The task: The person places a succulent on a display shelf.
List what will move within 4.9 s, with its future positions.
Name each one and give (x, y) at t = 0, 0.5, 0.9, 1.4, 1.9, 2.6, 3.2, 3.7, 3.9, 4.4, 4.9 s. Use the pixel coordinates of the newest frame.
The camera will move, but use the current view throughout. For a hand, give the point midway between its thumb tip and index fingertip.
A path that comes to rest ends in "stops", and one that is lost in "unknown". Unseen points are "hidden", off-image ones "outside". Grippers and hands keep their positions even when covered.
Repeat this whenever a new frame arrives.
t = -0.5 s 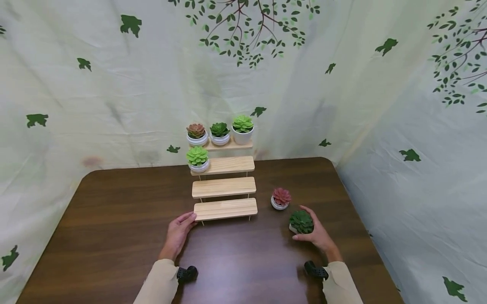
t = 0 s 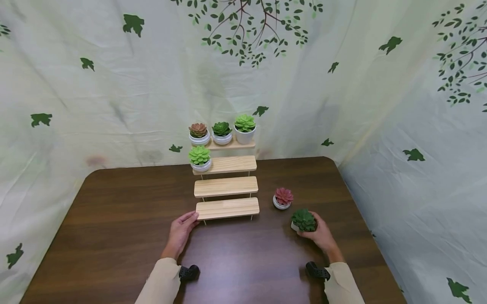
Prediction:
dark green succulent in angular pot: (304, 221) (303, 214) (298, 204) (292, 189) (269, 171) (239, 156) (226, 155) stops
right hand: (294, 221) (294, 215) (290, 206) (284, 190) (263, 172) (233, 157) (222, 158) (223, 158) (225, 158) (257, 164) (274, 186)

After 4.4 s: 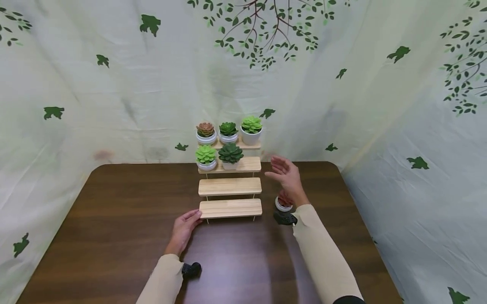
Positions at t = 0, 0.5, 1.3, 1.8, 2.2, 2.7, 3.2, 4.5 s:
red succulent in round white pot: (285, 201) (285, 201) (285, 201) (283, 202) (283, 202) (283, 194) (278, 175) (251, 157)
right hand: (262, 165) (278, 188) (278, 203) (276, 204) (276, 202) (277, 196) (272, 177) (245, 160)

